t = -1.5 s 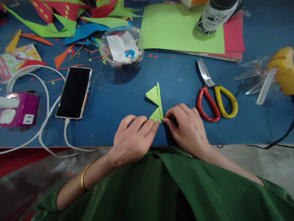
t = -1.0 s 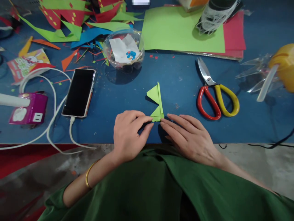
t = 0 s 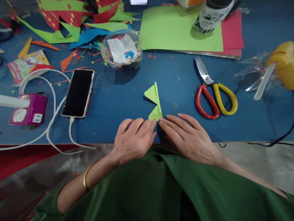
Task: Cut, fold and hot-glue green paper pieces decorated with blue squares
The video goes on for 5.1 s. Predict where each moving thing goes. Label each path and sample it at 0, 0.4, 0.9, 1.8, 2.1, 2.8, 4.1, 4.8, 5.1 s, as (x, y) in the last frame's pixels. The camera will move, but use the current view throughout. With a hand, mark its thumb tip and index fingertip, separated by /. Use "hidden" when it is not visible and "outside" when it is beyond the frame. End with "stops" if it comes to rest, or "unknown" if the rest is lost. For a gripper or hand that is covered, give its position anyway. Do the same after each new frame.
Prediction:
folded green paper piece: (155, 102) (155, 102) (155, 102) (154, 104) (156, 110) (163, 82) (165, 102) stops
left hand: (155, 131)/(158, 121) (155, 132)/(157, 122) (154, 133)/(159, 122) (147, 99)/(142, 92) (152, 96)/(151, 96) (160, 97)/(156, 110) (158, 117)/(161, 117) (162, 111)/(159, 115) (161, 111)/(159, 115)
right hand: (169, 134)/(160, 124) (163, 137)/(159, 122) (163, 141)/(160, 123) (172, 117)/(167, 108) (167, 99)/(159, 94) (176, 84)/(176, 87) (171, 114)/(166, 116) (170, 112)/(170, 116) (170, 112)/(171, 116)

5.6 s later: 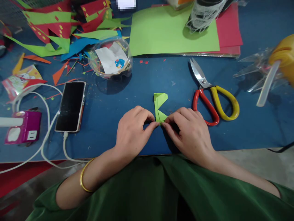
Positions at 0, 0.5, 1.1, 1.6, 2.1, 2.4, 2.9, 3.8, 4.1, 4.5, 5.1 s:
folded green paper piece: (159, 109) (159, 109) (159, 110) (160, 109) (161, 112) (158, 109) (143, 95) (150, 81) (140, 69) (137, 69) (136, 65)
left hand: (157, 120)/(153, 123) (159, 133)/(159, 124) (159, 140)/(159, 124) (161, 141)/(161, 126) (159, 126)/(153, 113) (147, 99)/(148, 94) (147, 80)/(149, 83) (156, 82)/(155, 88) (148, 72)/(151, 81) (145, 69)/(147, 77) (138, 60)/(143, 75)
right hand: (164, 121)/(168, 125) (169, 121)/(170, 122) (169, 142)/(164, 127) (169, 142)/(164, 128) (176, 112)/(169, 105) (158, 93)/(155, 95) (149, 71)/(151, 77) (159, 63)/(159, 65) (154, 67)/(154, 68) (142, 87)/(145, 91) (144, 83)/(143, 88)

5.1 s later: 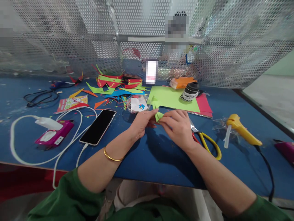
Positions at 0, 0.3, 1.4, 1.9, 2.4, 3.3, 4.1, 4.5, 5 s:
folded green paper piece: (157, 110) (164, 114) (162, 115) (166, 109) (166, 110) (161, 113) (159, 110) (160, 112) (158, 114)
left hand: (159, 109)/(159, 116) (152, 102)/(152, 105) (161, 111)/(160, 117) (159, 110)/(154, 104) (159, 108)/(157, 104) (160, 110)/(158, 114) (157, 108)/(156, 112) (157, 111)/(157, 114) (159, 113)/(158, 115)
right hand: (161, 120)/(159, 122) (175, 108)/(177, 111) (172, 110)/(169, 111) (177, 106)/(174, 110) (175, 107)/(174, 111) (161, 119)/(163, 122) (161, 115)/(162, 123) (167, 111)/(170, 110) (163, 116)/(167, 112)

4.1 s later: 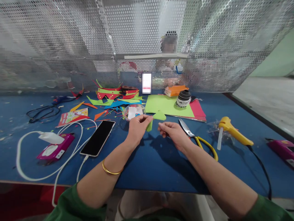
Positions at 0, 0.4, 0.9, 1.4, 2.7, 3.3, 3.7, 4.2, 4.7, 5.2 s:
folded green paper piece: (156, 118) (156, 120) (155, 122) (152, 126) (156, 120) (157, 120) (159, 117) (159, 119) (155, 130) (129, 125)
left hand: (153, 116)/(153, 120) (154, 119)/(154, 121) (155, 121)/(155, 123) (155, 120)/(156, 121) (154, 119)/(154, 122) (149, 112)/(150, 108) (156, 115)/(152, 114) (162, 126)/(153, 135) (150, 130)/(152, 131) (129, 121)/(129, 126)
right hand: (157, 123)/(159, 130) (163, 119)/(166, 118) (159, 123)/(163, 120) (158, 126)/(160, 122) (163, 120)/(164, 117) (167, 119)/(163, 121) (168, 118)/(166, 121) (166, 119)/(165, 123) (160, 126)/(156, 124) (160, 125)/(160, 128)

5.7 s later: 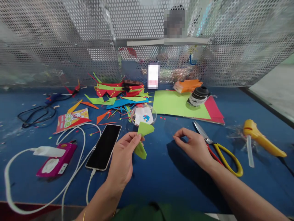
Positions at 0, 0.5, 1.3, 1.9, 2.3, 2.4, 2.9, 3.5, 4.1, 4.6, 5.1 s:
folded green paper piece: (143, 139) (146, 141) (133, 135) (135, 133) (143, 133) (148, 134) (165, 146) (165, 146) (160, 140) (158, 145) (155, 138)
yellow hot glue gun: (261, 138) (261, 138) (261, 138) (261, 138) (261, 138) (261, 138) (261, 138) (262, 136) (261, 134) (235, 141) (197, 151)
clear plastic tub with white paper and blue squares: (144, 115) (144, 115) (144, 115) (148, 127) (144, 120) stops
left hand: (143, 134)/(141, 138) (147, 136)/(145, 140) (133, 131)/(132, 135) (136, 130)/(134, 132) (144, 131)/(141, 132) (150, 133)/(147, 134) (172, 141)/(168, 141) (172, 140)/(168, 141) (165, 134)/(164, 135) (162, 138)/(163, 140) (157, 133)/(158, 137)
right hand: (175, 136)/(175, 139) (174, 136)/(175, 138) (160, 132)/(155, 125) (155, 136)/(156, 137) (157, 132)/(151, 126) (163, 134)/(158, 126) (172, 145)/(170, 136) (262, 139)/(260, 139) (249, 138)/(263, 140) unknown

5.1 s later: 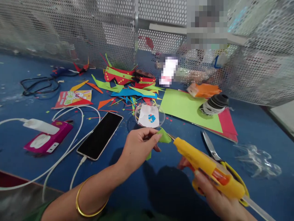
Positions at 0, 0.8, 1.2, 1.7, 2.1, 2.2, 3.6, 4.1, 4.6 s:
yellow hot glue gun: (209, 169) (200, 171) stops
right hand: (192, 169)/(183, 167) (187, 171)/(190, 174) (187, 170)/(191, 176) (186, 171)/(188, 176) (185, 171)/(189, 177) (184, 172)/(189, 177) (184, 170)/(189, 177) (184, 169)/(188, 176) (183, 170)/(190, 178)

